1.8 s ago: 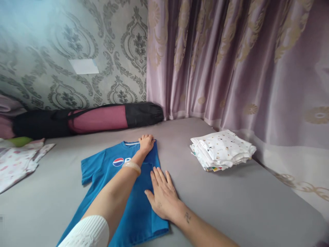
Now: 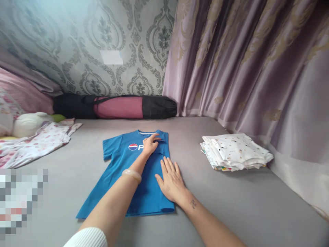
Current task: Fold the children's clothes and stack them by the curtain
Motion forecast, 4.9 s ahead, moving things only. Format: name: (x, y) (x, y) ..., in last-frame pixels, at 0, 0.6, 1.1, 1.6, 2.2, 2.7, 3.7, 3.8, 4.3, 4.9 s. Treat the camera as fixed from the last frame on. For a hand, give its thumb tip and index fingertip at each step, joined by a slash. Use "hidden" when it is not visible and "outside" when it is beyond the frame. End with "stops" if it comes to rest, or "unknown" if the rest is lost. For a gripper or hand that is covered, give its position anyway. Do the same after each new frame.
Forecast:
left hand: (156, 143)/(160, 134) (150, 157)/(147, 147) (146, 161)/(141, 152) (144, 161)/(136, 153) (144, 161)/(137, 153) (144, 161)/(136, 153) (139, 169)/(133, 158) (135, 174)/(130, 162) (130, 180)/(127, 167) (130, 181)/(127, 168)

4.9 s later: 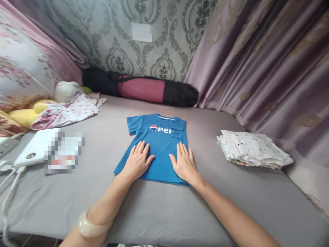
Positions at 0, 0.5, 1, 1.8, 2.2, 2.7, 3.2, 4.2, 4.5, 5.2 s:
left hand: (153, 156)/(149, 145) (139, 144)/(137, 139) (133, 142)/(132, 143) (130, 143)/(131, 143) (131, 142)/(130, 143) (130, 141)/(130, 145) (132, 143)/(131, 146) (144, 145)/(148, 141) (147, 147)/(150, 140) (154, 150)/(153, 140)
right hand: (171, 154)/(178, 144) (165, 134)/(171, 128) (143, 127)/(142, 129) (137, 123)/(135, 125) (143, 123)/(149, 119) (127, 123)/(132, 123) (138, 123)/(136, 122) (158, 124)/(159, 121) (156, 121)/(158, 115) (146, 123)/(149, 118)

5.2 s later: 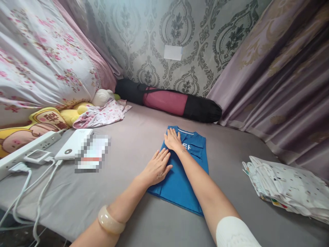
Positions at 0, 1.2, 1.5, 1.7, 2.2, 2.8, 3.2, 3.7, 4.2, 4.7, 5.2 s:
left hand: (172, 166)/(171, 154) (174, 169)/(171, 153) (174, 170)/(171, 155) (171, 161)/(170, 153) (145, 139)/(149, 145) (143, 139)/(146, 145) (143, 141)/(146, 145) (143, 141)/(147, 146) (141, 143)/(145, 145) stops
right hand: (166, 135)/(168, 130) (167, 130)/(172, 127) (169, 130)/(174, 127) (170, 131)/(174, 127) (163, 138)/(168, 133) (153, 154)/(158, 144) (151, 158)/(156, 147) (144, 177)/(148, 161) (176, 144)/(172, 141) (187, 136)/(185, 135) (184, 136)/(184, 135)

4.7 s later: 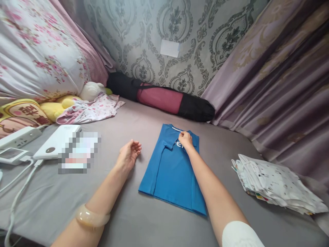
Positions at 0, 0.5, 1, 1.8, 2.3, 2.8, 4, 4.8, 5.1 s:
left hand: (134, 142)/(137, 143) (134, 142)/(137, 143) (134, 142)/(137, 143) (135, 142)/(137, 143) (136, 141)/(137, 143) (135, 142)/(137, 143) (165, 161)/(164, 150) (168, 168)/(167, 153) (168, 168)/(167, 153)
right hand: (181, 135)/(180, 134) (179, 134)/(178, 133) (169, 133)/(168, 131) (159, 129)/(164, 125) (159, 129)/(164, 125) (159, 128)/(163, 125) (180, 134)/(185, 131) (176, 140)/(180, 134) (167, 142)/(171, 136)

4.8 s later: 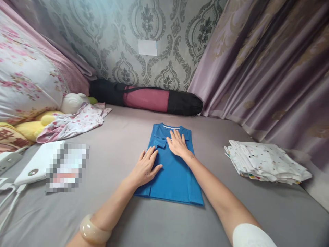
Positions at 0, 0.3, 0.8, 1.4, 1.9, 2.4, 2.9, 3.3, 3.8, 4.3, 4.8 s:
blue Pepsi T-shirt: (171, 162) (171, 162) (171, 162) (171, 162) (171, 162) (170, 160) (171, 157) (171, 156) (171, 155) stops
left hand: (162, 166)/(160, 152) (162, 167)/(160, 153) (160, 167)/(159, 154) (164, 176)/(162, 161) (174, 202)/(171, 188) (169, 198)/(169, 198) (169, 189)/(171, 186) (154, 189)/(160, 176) (147, 183)/(157, 173) (151, 169)/(150, 167) (150, 166)/(146, 164)
right hand: (168, 138)/(171, 131) (159, 141)/(163, 134) (167, 144)/(168, 135) (183, 172)/(186, 158) (187, 172)/(184, 168) (182, 182)/(184, 187) (190, 191)/(182, 188) (192, 184)/(186, 179) (189, 179)/(187, 180) (196, 176)/(192, 173) (198, 174)/(195, 172)

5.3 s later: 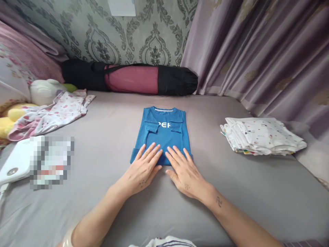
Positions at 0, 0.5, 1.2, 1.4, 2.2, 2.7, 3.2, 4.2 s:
blue Pepsi T-shirt: (163, 137) (163, 137) (163, 137) (163, 137) (163, 137) (164, 137) (164, 137) (164, 144)
left hand: (159, 166)/(165, 152) (161, 170)/(163, 153) (154, 161)/(155, 148) (151, 157)/(151, 145) (140, 149)/(144, 144) (154, 165)/(156, 160) (153, 159)/(157, 159) (129, 166)/(144, 161)
right hand: (168, 171)/(165, 153) (163, 177)/(161, 157) (168, 173)/(166, 155) (170, 170)/(169, 152) (189, 157)/(183, 146) (193, 158)/(183, 148) (177, 167)/(174, 160) (200, 170)/(182, 163)

